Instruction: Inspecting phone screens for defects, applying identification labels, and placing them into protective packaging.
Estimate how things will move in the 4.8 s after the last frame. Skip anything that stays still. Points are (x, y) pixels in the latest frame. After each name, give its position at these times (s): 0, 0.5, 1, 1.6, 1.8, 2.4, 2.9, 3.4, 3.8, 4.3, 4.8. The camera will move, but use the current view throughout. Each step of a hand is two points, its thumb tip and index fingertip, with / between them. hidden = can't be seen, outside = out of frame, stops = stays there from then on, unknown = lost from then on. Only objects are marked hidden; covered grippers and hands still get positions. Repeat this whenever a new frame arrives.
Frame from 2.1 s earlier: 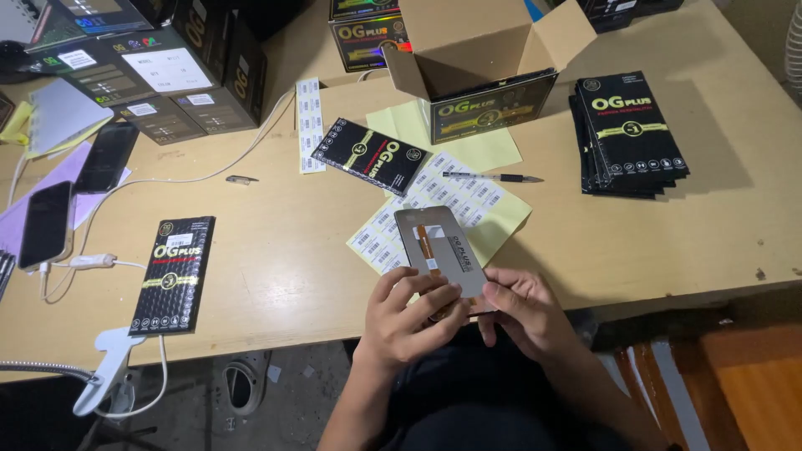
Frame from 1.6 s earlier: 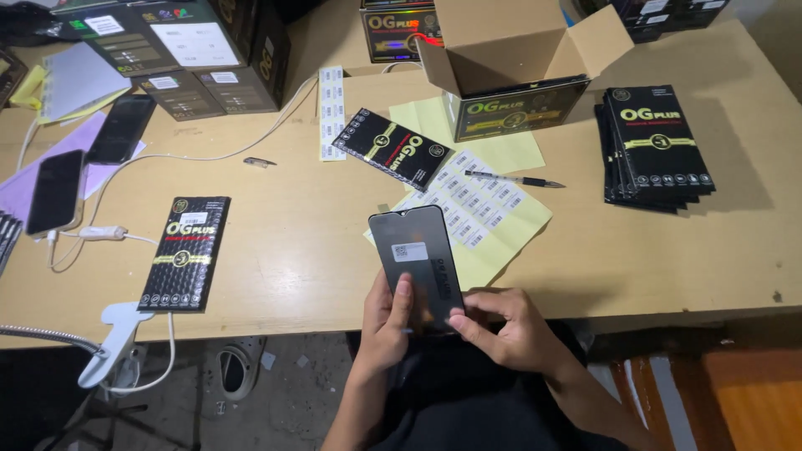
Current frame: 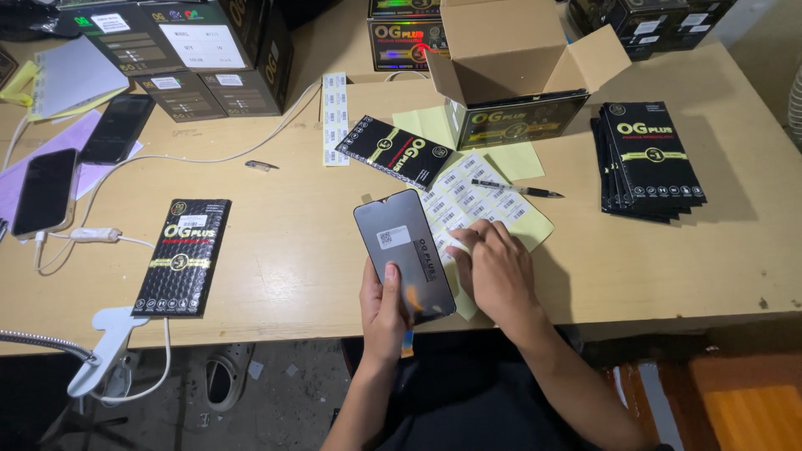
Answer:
phone screen with flex cable: (405, 258) (415, 263) (424, 261) (428, 256) (429, 257) (480, 271) (469, 274) (467, 266) (456, 274) (445, 260) (449, 261)
black and clear pen: (518, 188) (518, 188) (518, 188) (518, 188) (518, 188) (518, 188) (518, 188) (502, 206) (577, 289) (535, 300) (534, 298)
small white barcode sticker: hidden (456, 252) (475, 275) (427, 266) (428, 265) (476, 286) (469, 270) (465, 262) (451, 270) stops
left hand: (390, 262)/(403, 238) (396, 271)/(415, 262) (429, 282)/(432, 272) (437, 277)/(432, 260) (440, 283)/(433, 268) (477, 316)/(473, 292) (472, 294)/(469, 274) (469, 277)/(465, 262) (462, 274)/(448, 266) (467, 293)/(450, 274) (472, 296)/(448, 270)
right hand: (447, 244)/(453, 236) (455, 258)/(458, 255) (477, 279)/(491, 269) (430, 264)/(444, 263) (431, 262)/(448, 261) (450, 293)/(480, 252) (522, 241)/(507, 209) (528, 220)/(522, 205) (508, 269)/(532, 271) (479, 263)/(497, 289) (480, 260)/(498, 290)

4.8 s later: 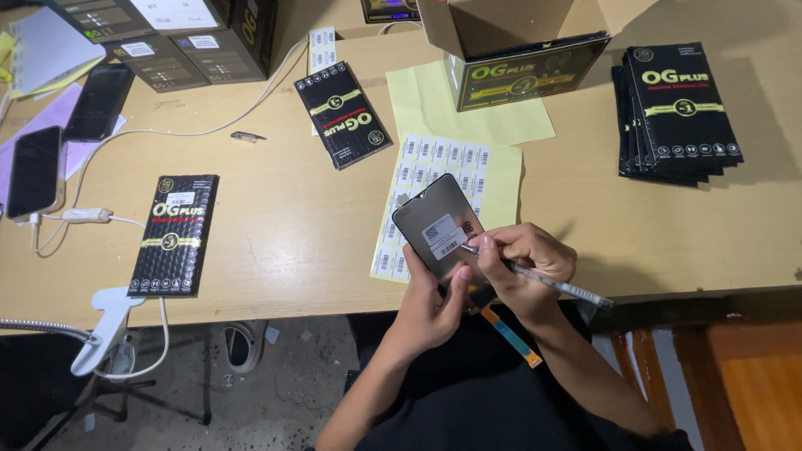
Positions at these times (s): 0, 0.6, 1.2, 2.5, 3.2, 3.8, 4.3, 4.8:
phone screen with flex cable: (446, 234) (445, 234) (445, 234) (435, 247) (416, 254) (536, 221) (517, 225) (514, 225)
black OG Plus bubble sleeve: (343, 115) (343, 115) (343, 115) (343, 115) (343, 115) (329, 98) (321, 113) (325, 130)
black and clear pen: (536, 276) (538, 275) (537, 276) (469, 194) (458, 177) stops
small white barcode sticker: (449, 246) (449, 245) (449, 243) (430, 242) (410, 251) (542, 212) (521, 216) (519, 214)
left hand: (471, 272)/(446, 244) (468, 274)/(443, 245) (473, 266)/(446, 234) (441, 265)/(414, 239) (428, 271)/(401, 247) (395, 110)/(353, 107) (368, 142)/(330, 119) (376, 175)/(367, 89)
right hand: (478, 234)/(498, 266) (483, 234)/(501, 265) (483, 233)/(502, 266) (457, 206)/(473, 185) (482, 174)/(477, 148) (578, 220)/(598, 167) (557, 223)/(574, 171) (557, 220)/(572, 172)

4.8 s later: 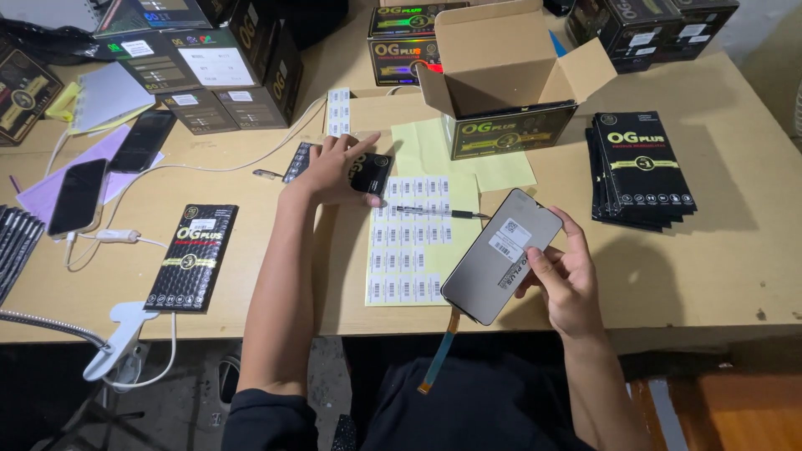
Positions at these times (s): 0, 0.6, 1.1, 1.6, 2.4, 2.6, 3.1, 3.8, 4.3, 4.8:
phone screen with flex cable: (501, 257) (573, 243) (593, 259) (588, 270) hidden hidden hidden hidden hidden hidden
black OG Plus bubble sleeve: (338, 169) (407, 273) (431, 290) (448, 290) (627, 205) (526, 94) (510, 108) hidden hidden hidden
black OG Plus bubble sleeve: (643, 162) (643, 162) (643, 162) (643, 162) (643, 162) (643, 162) (643, 162) (680, 155) (458, 306) (469, 319)
small white barcode sticker: (505, 247) (588, 237) (607, 256) (590, 273) hidden hidden hidden hidden hidden hidden
left hand: (380, 210)/(376, 137) (495, 311)/(450, 220) (506, 311)/(483, 245) (531, 313)/(504, 252) (482, 309)/(464, 281) (484, 294)/(472, 269) (470, 288)/(460, 262) (477, 288)/(465, 265) (492, 351)/(425, 253) (481, 337)/(509, 287)
right hand: (538, 252)/(551, 211) (600, 267)/(653, 245) (614, 281)/(695, 260) (609, 290)/(686, 266) (661, 231)/(723, 198) (587, 98)/(565, 80) (499, 100)/(484, 88) (684, 184)/(717, 176) (458, 361)/(451, 331) (530, 338)/(516, 321)

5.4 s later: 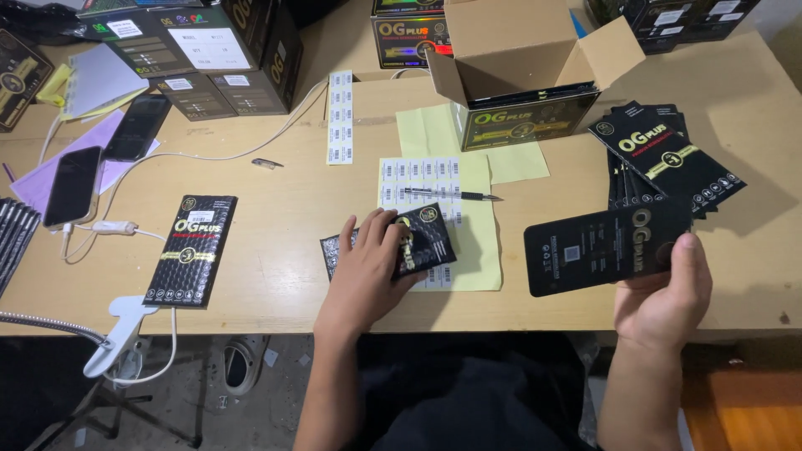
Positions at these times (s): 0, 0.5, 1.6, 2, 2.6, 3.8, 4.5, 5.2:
phone screen with flex cable: (608, 247) (500, 251) (464, 241) (466, 239) (470, 252) (483, 294) (471, 263) (470, 248)
black OG Plus bubble sleeve: (388, 246) (382, 228) stops
clear printed protective film: (608, 247) (500, 251) (467, 305) (483, 287) (472, 317) (487, 286) (475, 264) (464, 296)
left hand: (424, 275)/(404, 235) (449, 275)/(450, 247) (432, 271)/(418, 273) (441, 286)/(431, 257) (441, 299)/(434, 264) (427, 275)/(463, 261) (423, 265)/(449, 247) (417, 266)/(441, 242)
right hand: (689, 238)/(676, 206) (572, 247)/(553, 249) (519, 336)/(523, 333) (554, 282)/(556, 282) (548, 319)/(555, 312) (573, 266)/(573, 275) (575, 245)/(573, 257) (540, 345)/(564, 332)

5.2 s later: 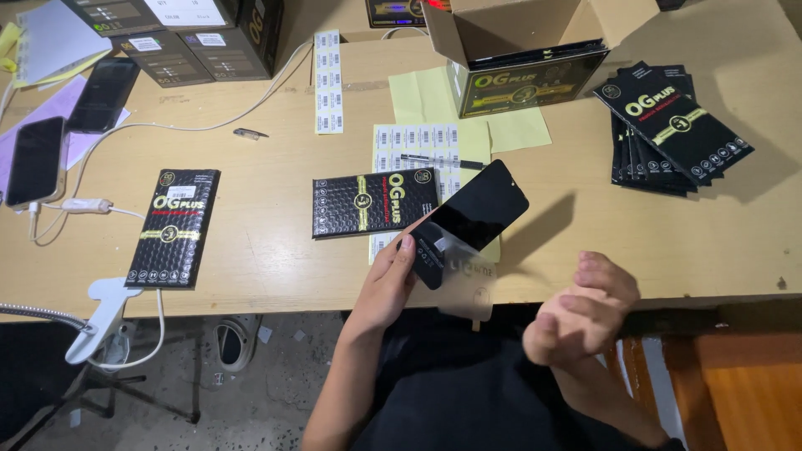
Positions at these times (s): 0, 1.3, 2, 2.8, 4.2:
phone screen with flex cable: (466, 222) (479, 244) (532, 280) (489, 204) (509, 188)
clear printed protective film: (460, 272) (479, 244) hidden hidden hidden
left hand: (411, 242)/(436, 216) (413, 251)/(450, 223) (488, 284)/(497, 296) (492, 276)/(492, 287) (475, 331)/(469, 276)
right hand: (540, 321)/(563, 307) (574, 237)/(546, 190) (559, 251)/(559, 258) (501, 252)/(505, 264) (519, 232)/(524, 247)

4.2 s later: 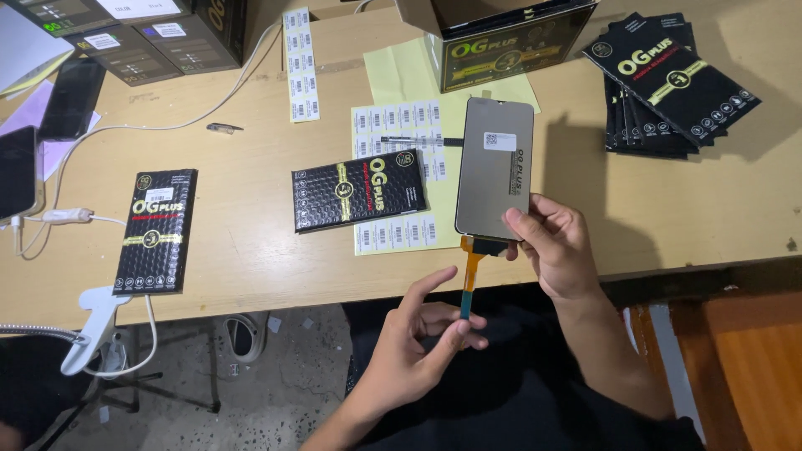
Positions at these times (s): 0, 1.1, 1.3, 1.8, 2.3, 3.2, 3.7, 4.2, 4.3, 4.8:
phone screen with flex cable: (495, 170) (490, 174) (487, 177) (469, 208) (448, 243) (351, 227) (353, 225) (339, 226) (338, 227) (324, 229)
left hand: (466, 325)/(457, 267) (510, 345)/(506, 321) (503, 341)/(503, 321) (474, 273)/(491, 272) (465, 279)/(486, 303) (323, 246)/(345, 233) (324, 240)/(345, 219) (316, 246)/(334, 229) (315, 247)/(331, 228) (309, 250)/(322, 238)
right hand: (510, 215)/(516, 231) (506, 224)/(492, 210) (503, 225)/(493, 218) (497, 247)/(498, 264) (495, 267)/(477, 284) (454, 218)/(446, 196) (436, 235)/(452, 226) (428, 227)/(430, 218) (432, 226)/(430, 218) (435, 230)/(434, 217)

